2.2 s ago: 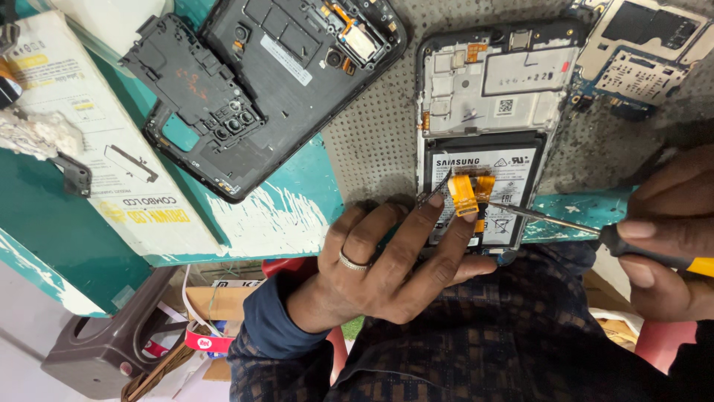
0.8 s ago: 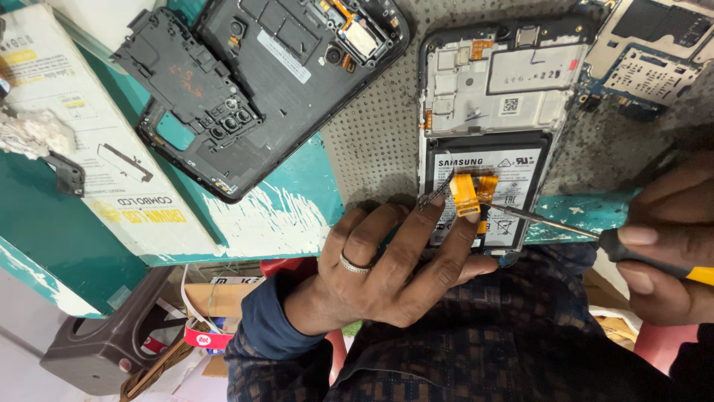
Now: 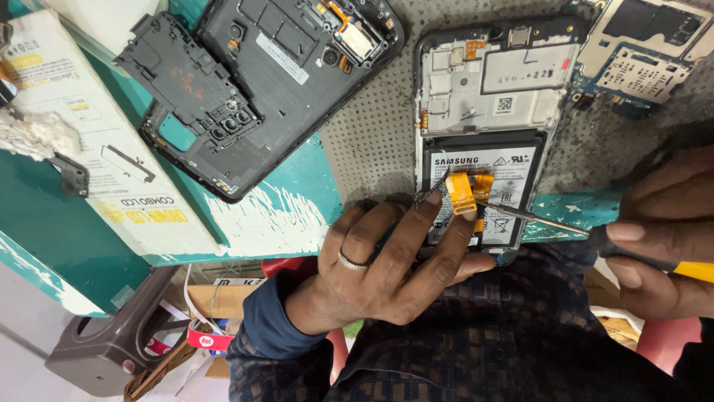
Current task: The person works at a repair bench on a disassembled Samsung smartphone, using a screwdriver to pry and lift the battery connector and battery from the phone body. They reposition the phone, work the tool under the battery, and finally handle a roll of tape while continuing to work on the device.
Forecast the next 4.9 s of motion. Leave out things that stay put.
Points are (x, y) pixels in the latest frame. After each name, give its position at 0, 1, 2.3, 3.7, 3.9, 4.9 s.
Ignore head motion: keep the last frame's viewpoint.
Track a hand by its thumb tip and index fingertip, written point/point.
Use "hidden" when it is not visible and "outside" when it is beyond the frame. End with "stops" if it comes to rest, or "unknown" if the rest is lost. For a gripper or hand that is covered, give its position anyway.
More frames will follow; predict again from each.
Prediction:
yellow-handled soldering iron: (605, 239) (613, 239) (602, 239) hidden outside outside
opened Samsung phone body with battery: (489, 138) (491, 141) (489, 141) (485, 143) (486, 163) (486, 163)
orange and black flex cable: (470, 194) (470, 197) (471, 198) (471, 201) (478, 218) (512, 266)
left hand: (477, 260)/(464, 216) (486, 263)/(468, 219) (485, 264)/(468, 220) (481, 264)/(465, 225) (489, 271)/(465, 245) (459, 279)/(504, 260)
right hand: (621, 274)/(619, 230) (635, 266)/(625, 232) (623, 266)/(613, 222) (672, 245)/(677, 197) outside outside

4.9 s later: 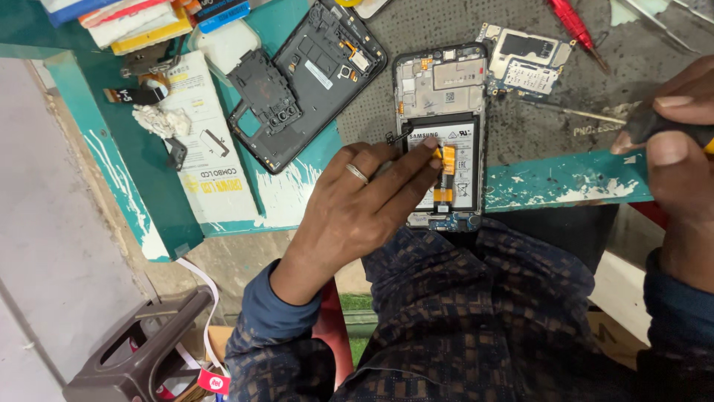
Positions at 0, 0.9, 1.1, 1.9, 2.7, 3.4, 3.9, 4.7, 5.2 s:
yellow-handled soldering iron: (645, 126) (479, 128) (476, 121) (526, 138) (557, 218) (545, 208) (539, 208) (537, 210) (549, 212)
orange and black flex cable: (445, 170) (431, 160) (430, 158) (430, 161) (429, 157) stops
left hand: (413, 189)/(436, 160) (402, 180)/(416, 153) (396, 182)/(405, 163) (403, 195)/(409, 154) (406, 191)/(401, 163) (388, 184)/(393, 163) (387, 189)/(392, 168) (389, 184)/(398, 167) (390, 184)/(402, 167)
right hand: (654, 142)/(661, 111) (458, 182)/(446, 148) (451, 177)/(450, 146) (503, 206)/(504, 169) (567, 233)/(563, 203) (558, 223)/(550, 192) (549, 223)/(542, 193) (544, 232)/(545, 196) (562, 232)/(556, 195)

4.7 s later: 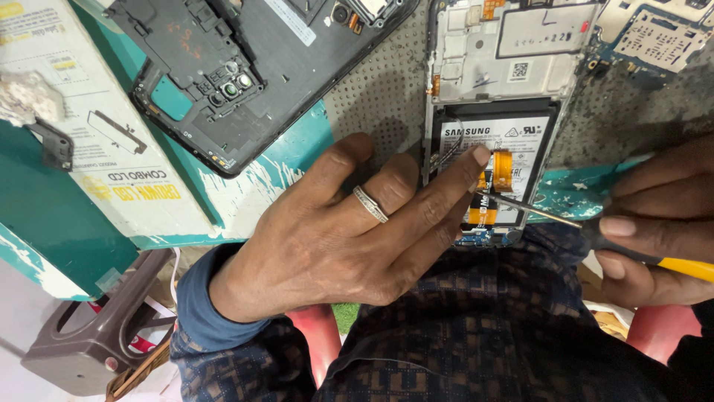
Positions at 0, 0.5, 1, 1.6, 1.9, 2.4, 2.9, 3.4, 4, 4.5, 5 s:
yellow-handled soldering iron: (598, 232) (608, 232) (599, 234) (586, 234) (591, 235) (614, 236) (621, 235) (620, 224) (622, 220) stops
left hand: (432, 223)/(444, 198) (433, 223)/(450, 198) (433, 228)/(447, 200) (441, 224)/(447, 195) (445, 226)/(452, 195) (439, 216)/(461, 193) (452, 221)/(468, 197) (453, 220)/(463, 191) (447, 230)/(469, 192) (444, 225)/(451, 192) (442, 227)/(452, 194)
right hand: (597, 253)/(620, 225) (613, 250)/(630, 222) (603, 258)/(621, 230) (585, 258)/(607, 230) (595, 259)/(609, 228) (626, 260)/(639, 225) (631, 265)/(643, 221) (634, 246)/(640, 213) (638, 242)/(643, 208) (633, 239)/(627, 193) (639, 247)/(634, 197)

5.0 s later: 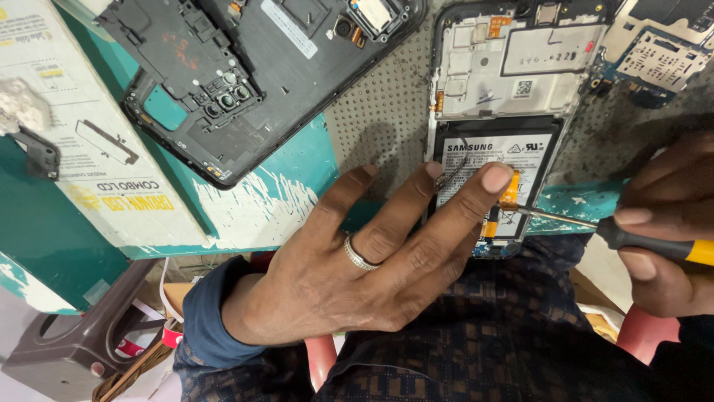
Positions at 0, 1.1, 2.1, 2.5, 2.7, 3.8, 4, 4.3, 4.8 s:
yellow-handled soldering iron: (612, 232) (605, 233) (626, 232) (615, 232) (610, 232) (622, 229) (629, 230) (667, 248) outside
orange and black flex cable: (501, 197) (503, 197) (502, 197) (502, 199) (502, 200) (504, 202) (504, 202) (498, 203) (512, 232)
left hand: (442, 249)/(452, 215) (441, 248)/(454, 214) (438, 247)/(453, 211) (437, 248)/(451, 214) (438, 247)/(451, 213) (438, 252)/(450, 220) (443, 254)/(456, 222) (445, 257)/(460, 240) (484, 264)/(469, 264)
right hand: (632, 262)/(628, 214) (627, 246)/(614, 212) (638, 252)/(634, 212) (635, 250)/(628, 208) (629, 250)/(611, 207) (630, 246)/(626, 209) (626, 249)/(619, 229) (662, 252)/(651, 231) outside

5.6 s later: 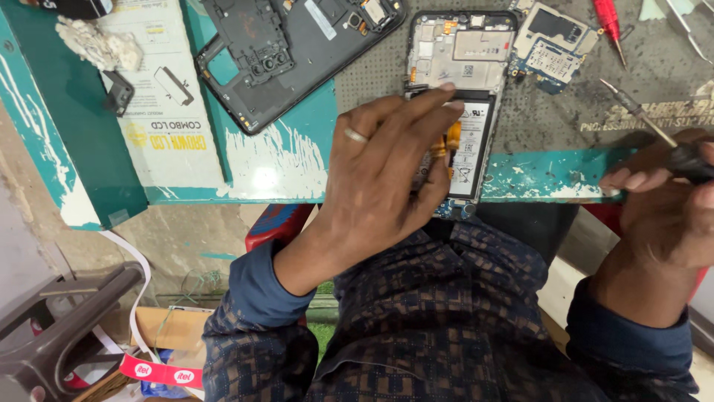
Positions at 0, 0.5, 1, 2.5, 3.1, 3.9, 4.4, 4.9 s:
yellow-handled soldering iron: (692, 162) (694, 153) (678, 133) (655, 155) (694, 134) outside outside outside
opened Samsung phone body with battery: (457, 112) (457, 112) (457, 112) (457, 112) (457, 112) (438, 96) (446, 84) (466, 72)
phone motherboard with metal shields: (553, 46) (553, 46) (553, 46) (553, 46) (553, 46) (553, 46) (549, 42) (577, 32)
orange and black flex cable: (448, 143) (448, 162) (447, 182) (451, 137) (467, 151) (457, 93) stops
left hand: (438, 159)/(447, 116) (437, 167)/(458, 154) (448, 207)/(459, 207) (439, 168)/(437, 162) (486, 240)/(447, 166) (430, 209)/(404, 109) (420, 215)/(384, 131) (502, 178)/(432, 63)
right hand: (712, 199)/(691, 161) (712, 199)/(660, 186) (708, 188)/(654, 189) (682, 185)/(662, 159) outside/(710, 116) (651, 94)/outside (584, 87)/(664, 9) (594, 72)/outside

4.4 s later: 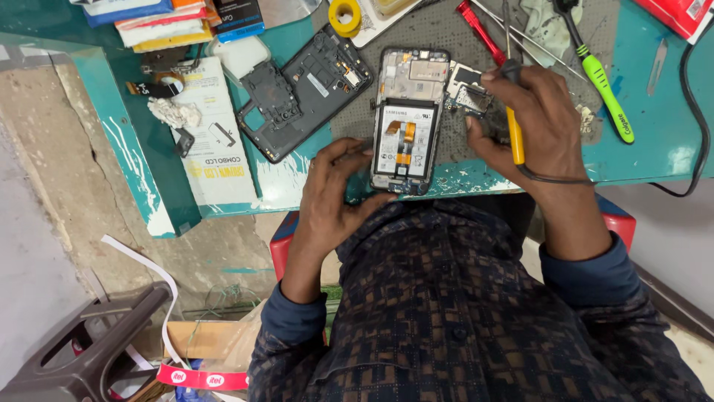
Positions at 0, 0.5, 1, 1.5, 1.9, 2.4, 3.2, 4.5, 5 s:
yellow-handled soldering iron: (511, 74) (520, 66) (549, 73) (627, 75) (632, 67) (627, 66) (628, 67) (440, 103) (423, 112)
opened Samsung phone body with battery: (408, 119) (415, 114) (410, 102) (411, 90) (411, 90) (407, 96) stops
phone motherboard with metal shields: (467, 90) (476, 88) (500, 89) (531, 74) stops
orange and black flex cable: (404, 138) (404, 138) (404, 138) (396, 110) (403, 106) (393, 108) (384, 121) (390, 130) (394, 132)
left hand: (395, 198)/(368, 153) (434, 173)/(385, 123) (404, 167)/(364, 110) (416, 125)/(373, 88) (400, 98)/(390, 91) (388, 107)/(377, 98) (374, 116)/(350, 92) (376, 130)/(345, 100) (380, 141)/(375, 130)
right hand: (474, 121)/(492, 88) (475, 114)/(497, 79) (501, 123)/(527, 88) (558, 127)/(611, 86) (553, 113)/(613, 79) (548, 102)/(600, 75) (558, 111)/(608, 79) (404, 153)/(422, 121) (397, 142)/(412, 121)

